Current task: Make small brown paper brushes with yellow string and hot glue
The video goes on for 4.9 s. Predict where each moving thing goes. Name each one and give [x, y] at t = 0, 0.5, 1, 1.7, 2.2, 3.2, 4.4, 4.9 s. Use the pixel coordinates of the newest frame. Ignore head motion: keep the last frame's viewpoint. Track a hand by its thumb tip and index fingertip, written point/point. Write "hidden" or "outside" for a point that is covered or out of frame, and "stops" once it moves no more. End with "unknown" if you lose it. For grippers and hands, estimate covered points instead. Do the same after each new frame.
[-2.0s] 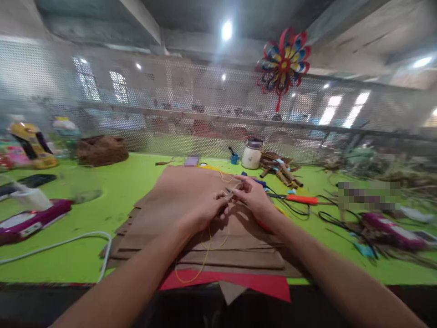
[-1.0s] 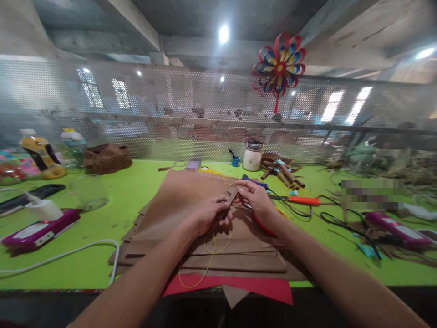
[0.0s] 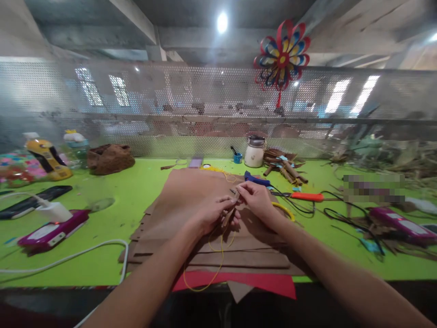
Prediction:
folded brown paper bundle: [230, 210] [225, 204] [215, 188] [215, 188] [218, 192] [220, 195] [217, 194] [218, 199]
yellow string: [215, 266] [216, 248] [217, 237] [216, 238] [218, 237] [225, 235] stops
left hand: [236, 201]/[238, 205] [225, 194]/[230, 197] [215, 184]/[216, 184] [213, 182]/[215, 182] [216, 186]/[219, 187] [218, 187]/[222, 192] [216, 187]/[220, 189] [217, 191]/[222, 194]
right hand: [238, 187]/[236, 192] [245, 188]/[241, 183] [223, 213]/[227, 222] [220, 233]/[226, 240] [237, 220]/[238, 226] [240, 211]/[243, 216] [261, 180]/[260, 176] [266, 181]/[259, 189]

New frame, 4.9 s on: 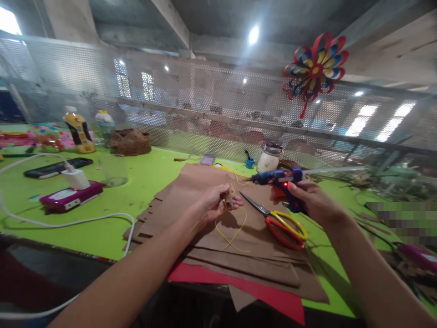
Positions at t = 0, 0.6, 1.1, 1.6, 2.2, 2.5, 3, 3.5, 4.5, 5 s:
blue hot glue gun: [281, 178] [266, 189] [265, 190] stops
left hand: [228, 188]/[234, 192] [233, 190]/[239, 195] [234, 190]/[240, 195] [235, 191]/[241, 197] stops
right hand: [286, 185]/[275, 193] [272, 198]/[270, 208] [271, 198]/[272, 208] [271, 199]/[273, 208] [272, 200]/[273, 210] [273, 202]/[273, 212] [270, 198]/[274, 211] [270, 202]/[276, 219] [270, 200]/[273, 215] [270, 199]/[272, 213]

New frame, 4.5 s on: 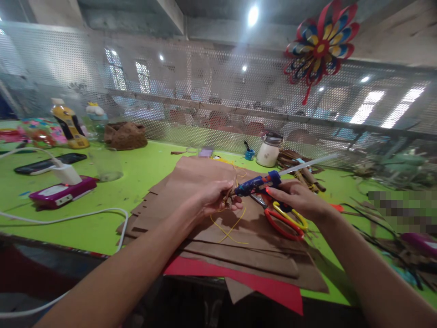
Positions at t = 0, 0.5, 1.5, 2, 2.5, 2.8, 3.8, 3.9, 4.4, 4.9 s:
folded brown paper bundle: [231, 192] [231, 192] [234, 191] [232, 177] [234, 176] [232, 177] [231, 176] [231, 176] [232, 170] [232, 172]
blue hot glue gun: [259, 183] [260, 183] [268, 178] [272, 183] stops
left hand: [234, 184]/[240, 191] [233, 184]/[240, 190] [236, 187]/[239, 193] [236, 179]/[238, 183] [237, 178]/[240, 182] [236, 179]/[237, 184] [240, 181]/[237, 186] [239, 182]/[236, 186] [239, 179]/[240, 182] [240, 185]/[238, 186]
right hand: [267, 191]/[271, 207] [268, 190]/[269, 205] [270, 184]/[269, 178] [231, 193]/[235, 189] [233, 196]/[231, 195] [236, 193]/[233, 198] stops

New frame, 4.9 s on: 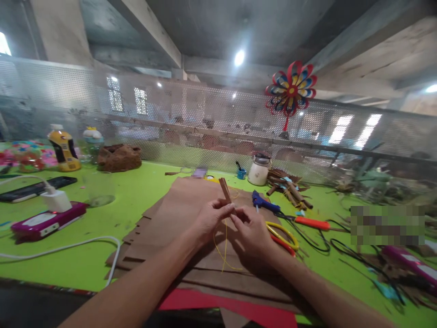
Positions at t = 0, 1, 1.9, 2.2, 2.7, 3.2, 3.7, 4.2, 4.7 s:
folded brown paper bundle: [227, 194] [238, 204] [244, 218] [246, 193] [239, 194] [234, 200] stops
yellow string: [225, 250] [225, 254] [228, 254] [221, 244] [220, 231] [220, 235] stops
left hand: [234, 207]/[233, 208] [237, 212]/[244, 213] [240, 213]/[249, 221] [222, 190]/[232, 202] [237, 201]/[239, 210] [237, 205]/[238, 208] [238, 205]/[240, 211] stops
right hand: [231, 215]/[230, 219] [250, 198]/[246, 197] [257, 218]/[249, 213] [257, 202]/[252, 201] [249, 208]/[245, 202] [235, 227]/[235, 215] [239, 214]/[234, 219] stops

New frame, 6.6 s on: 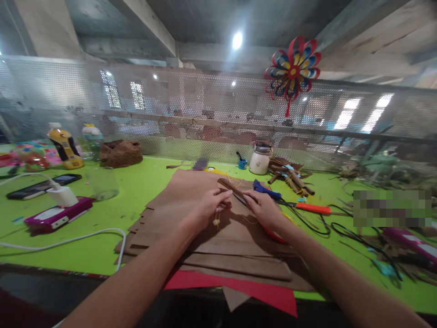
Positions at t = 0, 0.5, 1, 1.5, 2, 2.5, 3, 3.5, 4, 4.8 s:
folded brown paper bundle: [233, 190] [238, 210] [240, 209] [237, 211] [238, 200] [234, 192] [229, 193] [232, 194] [236, 198] [235, 201]
yellow string: [217, 220] [251, 223] [251, 218] [243, 221] [235, 224] [240, 225] [228, 224] [238, 225] stops
left hand: [231, 192]/[230, 197] [244, 213]/[247, 211] [247, 210]/[240, 222] [248, 207]/[249, 213] [241, 200]/[242, 209] [236, 194]/[239, 200] [232, 191]/[238, 195] [236, 196]/[237, 202] [241, 203]/[244, 208] [242, 206]/[242, 210]
right hand: [244, 197]/[238, 200] [248, 212]/[240, 215] [249, 203]/[246, 206] [248, 197]/[243, 192] [254, 189]/[249, 183] [244, 201]/[241, 207] [234, 214]/[233, 222] [242, 198]/[239, 200] [240, 200]/[243, 210] [241, 198]/[247, 209]

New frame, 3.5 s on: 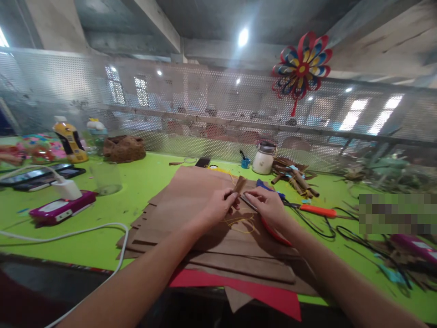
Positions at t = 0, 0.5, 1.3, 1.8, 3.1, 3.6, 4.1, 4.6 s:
folded brown paper bundle: [236, 192] [240, 197] [239, 200] [239, 200] [238, 183] [232, 188] [219, 180] [205, 179]
yellow string: [242, 224] [245, 225] [243, 227] [242, 226] [232, 211] [232, 211] [232, 211] [228, 210]
left hand: [240, 195]/[241, 201] [245, 202]/[248, 207] [246, 205]/[246, 210] [243, 208]/[245, 212] unknown
right hand: [246, 197]/[242, 199] [244, 199]/[247, 210] [245, 197]/[251, 209] [248, 196]/[251, 205] [251, 196]/[248, 196] [237, 208]/[234, 206] [235, 192]/[238, 204] [234, 183]/[236, 187]

